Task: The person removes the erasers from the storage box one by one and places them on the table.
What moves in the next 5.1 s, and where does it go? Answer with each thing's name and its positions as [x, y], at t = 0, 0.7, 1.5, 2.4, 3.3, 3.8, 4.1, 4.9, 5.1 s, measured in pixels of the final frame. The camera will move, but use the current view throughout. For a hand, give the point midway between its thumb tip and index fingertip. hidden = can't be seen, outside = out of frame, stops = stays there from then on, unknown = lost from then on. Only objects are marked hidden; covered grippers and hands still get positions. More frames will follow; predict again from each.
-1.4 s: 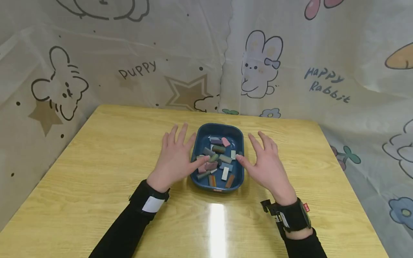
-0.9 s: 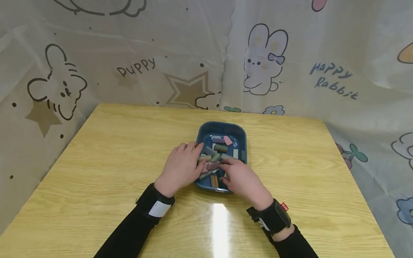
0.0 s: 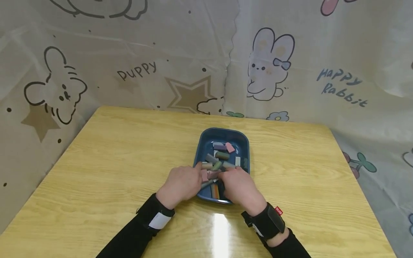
mauve eraser: [214, 175] [217, 177] [219, 186] [261, 157] [266, 159] stops
light green eraser: [217, 166] [217, 166] [217, 166] [217, 166] [213, 166] [241, 156] [256, 150] [265, 152] [265, 152]
right hand: [217, 183] [222, 168] [215, 186] [256, 157] [206, 178] [224, 162] [248, 151] [260, 146] [237, 154]

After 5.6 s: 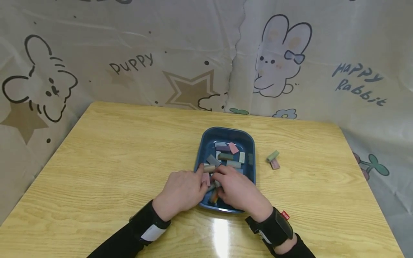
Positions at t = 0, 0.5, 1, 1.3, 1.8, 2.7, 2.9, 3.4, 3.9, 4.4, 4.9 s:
wide white eraser: [217, 183] [221, 183] [283, 157] [285, 162] stops
dusty pink eraser: [206, 178] [206, 178] [206, 178] [206, 178] [206, 178] [208, 183] [213, 183] [253, 155] [265, 153] [269, 166] [269, 166]
right hand: [211, 183] [217, 182] [274, 157] [278, 161] [234, 167] [205, 186] [209, 183] [251, 158] [265, 155] [262, 163] [255, 160]

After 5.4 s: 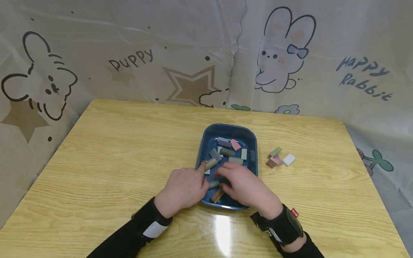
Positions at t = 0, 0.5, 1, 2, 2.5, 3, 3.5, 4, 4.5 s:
gray-green eraser: [214, 184] [217, 179] [283, 142] stops
orange and gray eraser: [217, 195] [217, 195] [217, 195] [217, 195] [217, 195] [225, 182] [296, 150] [296, 148] [298, 146]
right hand: [214, 179] [217, 177] [280, 146] [279, 145] [221, 175] [220, 181] [288, 150] [286, 147] [232, 182]

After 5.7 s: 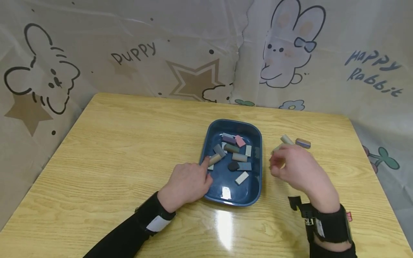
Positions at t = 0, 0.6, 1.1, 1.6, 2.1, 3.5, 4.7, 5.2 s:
reddish brown eraser: [274, 168] [286, 170] [290, 168] stops
narrow white eraser: [242, 178] [242, 178] [242, 178] [247, 170] [251, 163] [266, 165] [269, 169] [269, 169]
beige eraser: [215, 159] [215, 159] [215, 159] [215, 159] [215, 159] [215, 159] [223, 170] [234, 162]
right hand: [266, 168] [276, 157] [233, 174] [227, 176] [241, 163] [260, 162] [220, 170] [230, 162]

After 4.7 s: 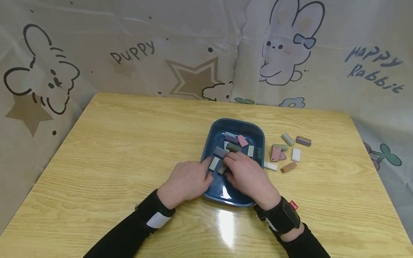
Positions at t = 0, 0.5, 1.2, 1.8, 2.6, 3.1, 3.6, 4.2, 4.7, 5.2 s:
beige eraser: [223, 168] [234, 160] [268, 145] hidden hidden [264, 157] hidden hidden hidden hidden
small black eraser: [232, 168] [232, 168] [232, 168] [232, 168] [249, 165] [270, 180] hidden hidden hidden hidden
left hand: [206, 164] [206, 165] [206, 165] [205, 165] [203, 165] [203, 166] [205, 168] [215, 156] [215, 162] [213, 167]
right hand: [220, 169] [230, 160] [264, 143] [245, 151] [240, 165] [266, 175] [248, 146] stops

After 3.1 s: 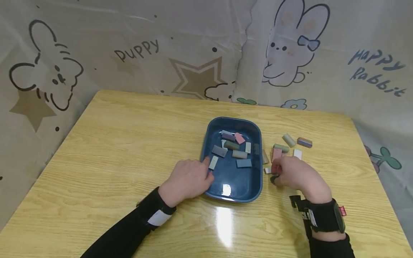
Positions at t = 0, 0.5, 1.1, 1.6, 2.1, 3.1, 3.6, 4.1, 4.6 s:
left hand: [205, 165] [206, 167] [217, 155] [217, 162] [215, 166] [186, 147] [204, 136] [223, 149] [222, 151]
right hand: [267, 175] [250, 146] stops

